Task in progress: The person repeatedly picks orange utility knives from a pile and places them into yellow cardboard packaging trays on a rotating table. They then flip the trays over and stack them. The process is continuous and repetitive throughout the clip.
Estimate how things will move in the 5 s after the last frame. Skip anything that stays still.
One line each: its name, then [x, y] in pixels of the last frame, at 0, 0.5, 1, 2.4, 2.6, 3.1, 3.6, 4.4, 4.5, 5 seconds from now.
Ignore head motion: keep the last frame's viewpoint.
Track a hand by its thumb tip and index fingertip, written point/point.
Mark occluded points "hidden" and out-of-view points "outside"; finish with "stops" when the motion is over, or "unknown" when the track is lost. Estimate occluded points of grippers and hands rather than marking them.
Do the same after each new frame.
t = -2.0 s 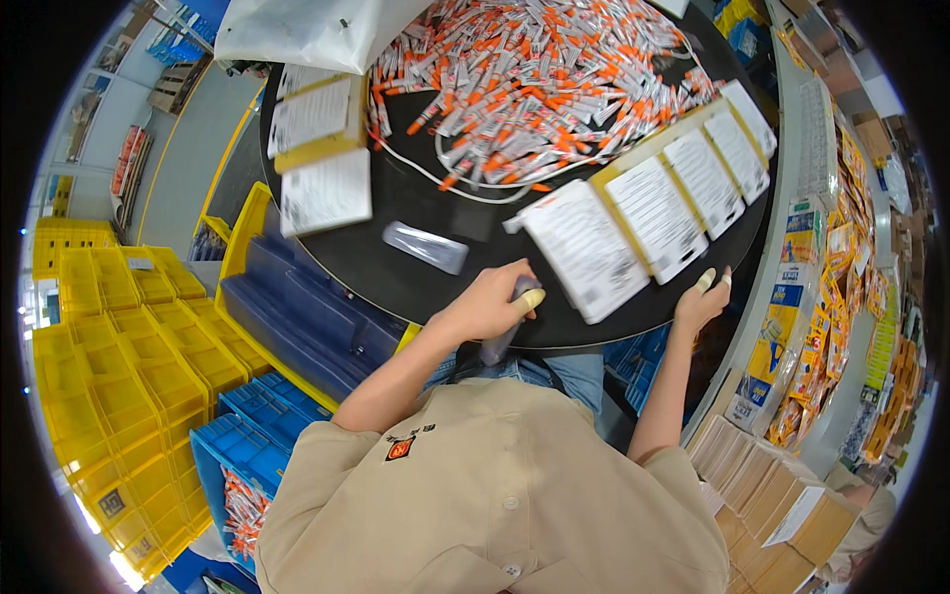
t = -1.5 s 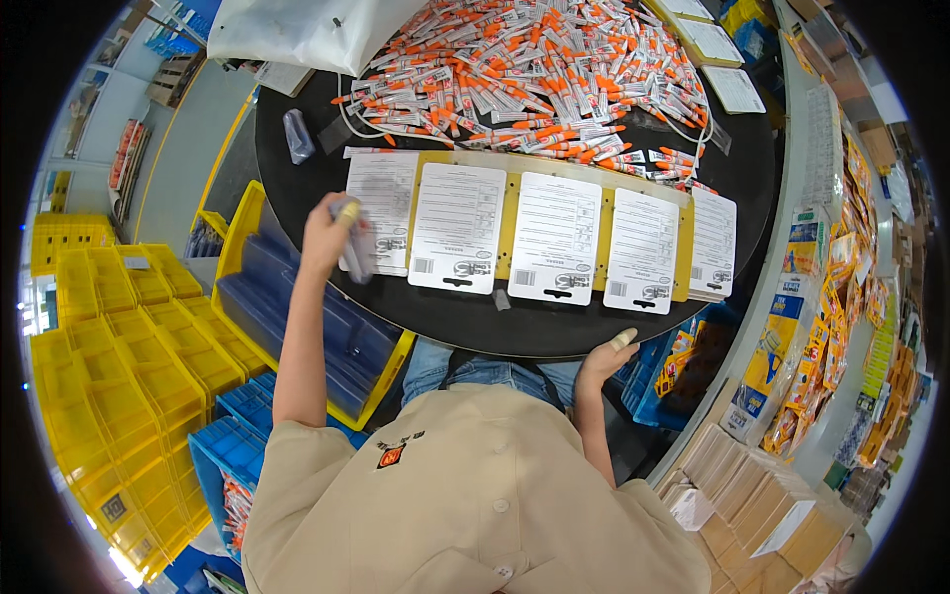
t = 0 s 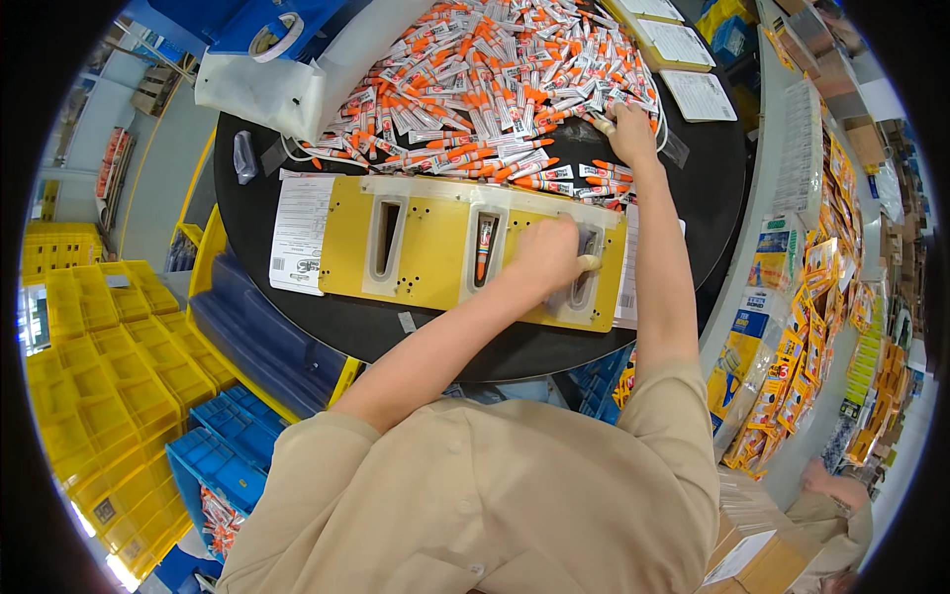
round black rotating table: [482, 131] [482, 131] [482, 131] [482, 131] [482, 131] [482, 131] [482, 131] [474, 115] stops
yellow three-slot tray: [479, 248] [479, 248] [479, 248] [479, 248] [479, 248] [479, 248] [479, 248] [339, 212] [300, 188] hidden
yellow three-slot tray: [662, 27] [662, 27] [662, 27] [662, 27] [662, 27] [662, 27] [662, 27] [670, 95] [664, 130] [558, 236]
stack of clear plastic blisters: [579, 267] [491, 247] [493, 238] [372, 156] hidden hidden hidden hidden [330, 191] [353, 306]
orange-capped tube: [606, 119] [584, 275] hidden [591, 262] hidden hidden hidden hidden hidden hidden
orange-capped tube: hidden hidden hidden [391, 195] [400, 242] [398, 231] hidden hidden hidden hidden
white printed backing card: hidden hidden hidden [663, 260] [513, 270] [460, 264] [460, 264] [460, 264] [460, 264] hidden
white printed backing card: hidden hidden hidden [696, 243] [584, 241] [534, 252] [568, 276] [568, 276] [568, 276] hidden
white printed backing card: [301, 233] [301, 233] [301, 233] [301, 233] [301, 233] [293, 225] [361, 243] [256, 170] [256, 170] hidden
left hand: [590, 264]/[561, 237] [504, 243]/[488, 221] [499, 237]/[464, 213] [368, 164]/[375, 162] [386, 218]/[405, 205] [266, 212]/[260, 205] [327, 243]/[315, 212] [360, 207]/[349, 166] [342, 190]/[331, 147] [359, 290]/[360, 277]
right hand: [597, 122]/[609, 112] [578, 233]/[593, 223] [580, 98]/[603, 103] [705, 260]/[722, 256] [599, 254]/[618, 242] [557, 251]/[585, 222] [636, 245]/[657, 223] [556, 356]/[542, 359] [530, 373]/[511, 380] [652, 312]/[641, 309]

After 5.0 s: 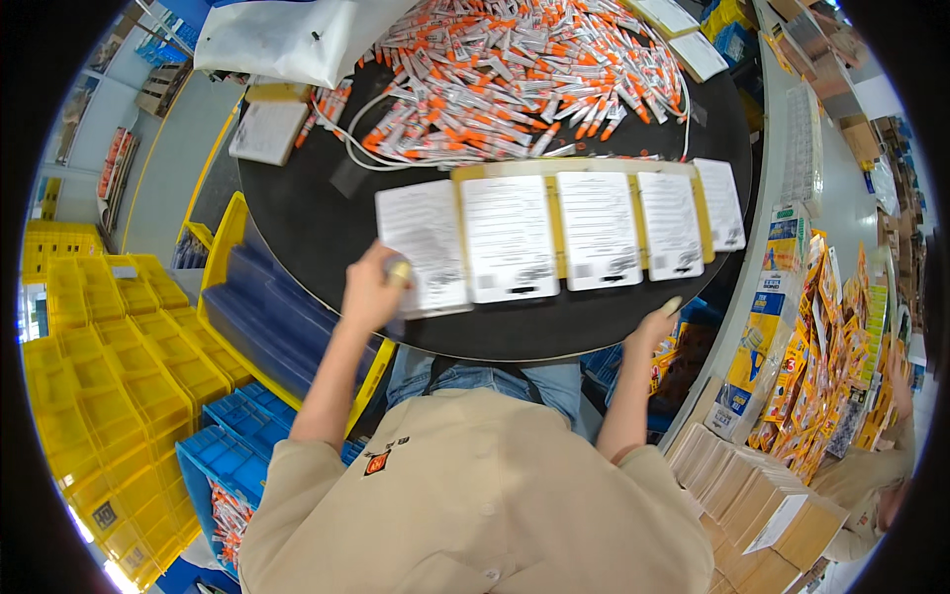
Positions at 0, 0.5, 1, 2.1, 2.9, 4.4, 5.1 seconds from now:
yellow three-slot tray: [591, 226] [524, 226] stops
yellow three-slot tray: [661, 15] [676, 30] stops
stack of clear plastic blisters: [396, 290] [319, 219] [515, 275] [628, 238] [547, 216] [418, 126] hidden
bunch of sealed blister packs: [598, 229] [619, 244] [408, 217] hidden hidden hidden hidden
orange-capped tube: hidden hidden hidden [694, 151] hidden [624, 250] [624, 250]
orange-capped tube: hidden hidden hidden hidden [605, 124] [540, 228] [540, 228]
left hand: [403, 273]/[403, 260] [302, 185]/[303, 169] [522, 302]/[538, 242] [639, 238]/[611, 213] [562, 221]/[519, 206] [434, 136]/[430, 122] [427, 221]/[445, 207]
right hand: [677, 298]/[664, 298] [606, 293]/[620, 261] [452, 266]/[439, 245] [709, 159]/[703, 153] [610, 120]/[622, 112] [661, 224]/[682, 212] [709, 270]/[719, 264]

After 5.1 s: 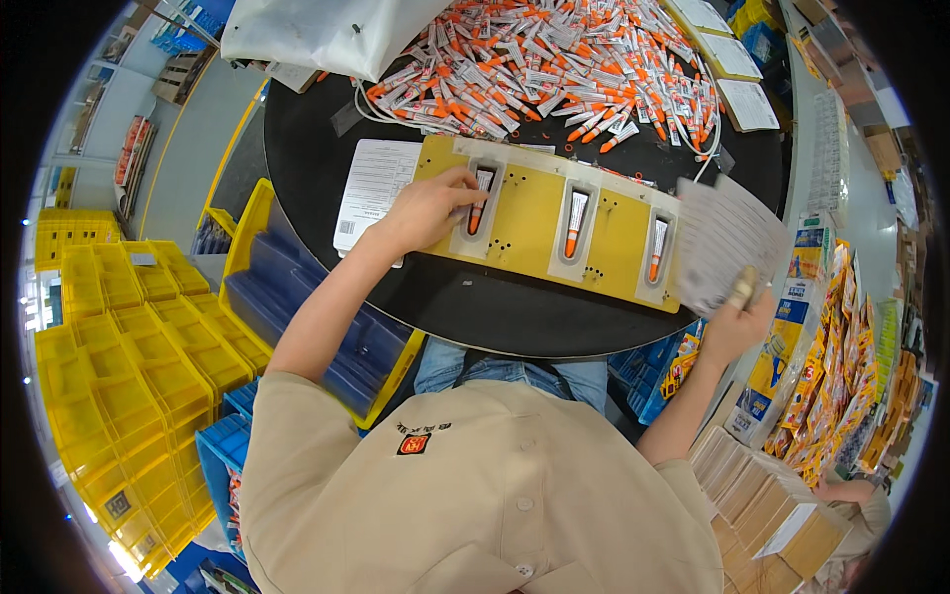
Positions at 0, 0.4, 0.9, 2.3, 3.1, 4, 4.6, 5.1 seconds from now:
yellow three-slot tray: [712, 36] [712, 36] [712, 36] [570, 232] [552, 230] stops
stack of clear plastic blisters: hidden hidden hidden [369, 261] [426, 240] [645, 241] [570, 224] [501, 200]
stack of clear plastic blisters: hidden hidden hidden [750, 168] [747, 194] stops
bunch of sealed blister packs: hidden hidden hidden [570, 241] [462, 240] hidden hidden hidden
orange-capped tube: hidden hidden hidden hidden hidden [659, 130] [650, 249] [650, 249]
white printed backing card: [712, 249] [524, 232] [533, 237] hidden hidden hidden hidden hidden
white printed backing card: [745, 241] [580, 234] [620, 262] hidden hidden hidden hidden hidden
white printed backing card: [374, 193] [370, 193] [445, 210] hidden hidden hidden hidden hidden
left hand: [462, 214]/[481, 200] [356, 180]/[337, 169] [445, 227]/[451, 172] [372, 237]/[374, 235] [443, 240]/[431, 205] [649, 249]/[621, 218] [583, 223]/[568, 205] [522, 198]/[507, 184]
right hand: [740, 276]/[749, 271] [615, 241]/[638, 217] [689, 256]/[715, 239] [661, 320]/[665, 327] [474, 285]/[454, 260] [664, 121]/[672, 119] [644, 172]/[654, 155] [601, 189]/[598, 156]

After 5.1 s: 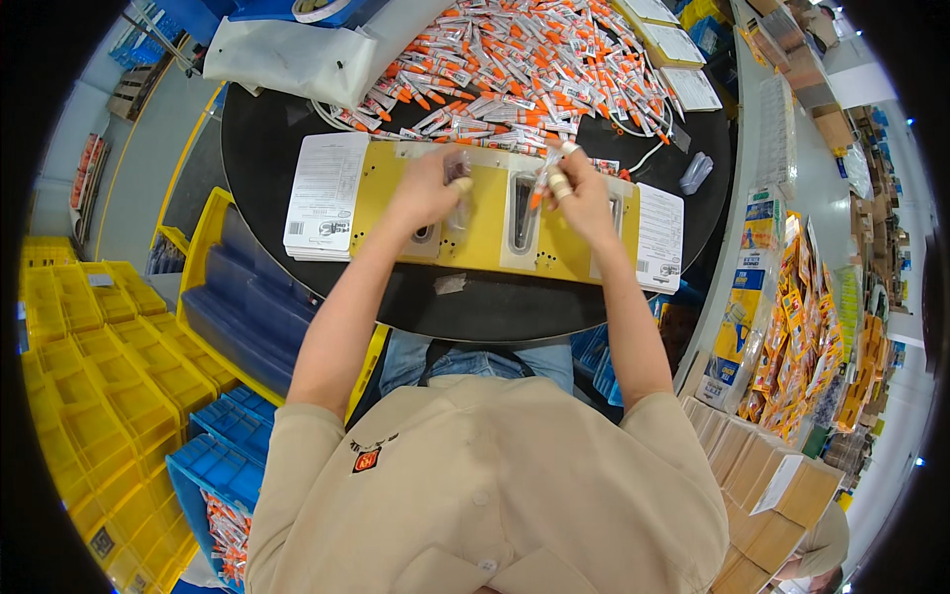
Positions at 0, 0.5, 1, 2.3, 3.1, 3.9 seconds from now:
yellow three-slot tray: [662, 30] [662, 30] [662, 30] [662, 30] [683, 64] [543, 228]
yellow three-slot tray: [508, 212] [508, 212] [508, 212] [508, 212] [388, 205] hidden
stack of clear plastic blisters: [695, 172] [695, 172] [695, 172] [695, 172] [642, 233] [275, 161]
orange-capped tube: [543, 181] [517, 226] [515, 223] hidden hidden hidden
white printed backing card: [659, 238] [659, 238] [656, 242] [487, 238] [487, 238] hidden
white printed backing card: hidden hidden hidden [586, 244] [457, 242] hidden
white printed backing card: [325, 195] [325, 195] [325, 195] [398, 216] [313, 157] hidden
left hand: [478, 186]/[462, 175] [413, 180]/[384, 175] [468, 110]/[460, 101] [402, 234]/[391, 178] [436, 196]/[432, 159] [355, 245]/[355, 244]
right hand: [554, 175]/[549, 144] [527, 210]/[527, 183] [667, 229]/[696, 230] [596, 251]/[605, 221] [622, 307]/[617, 312] [627, 296]/[626, 302]

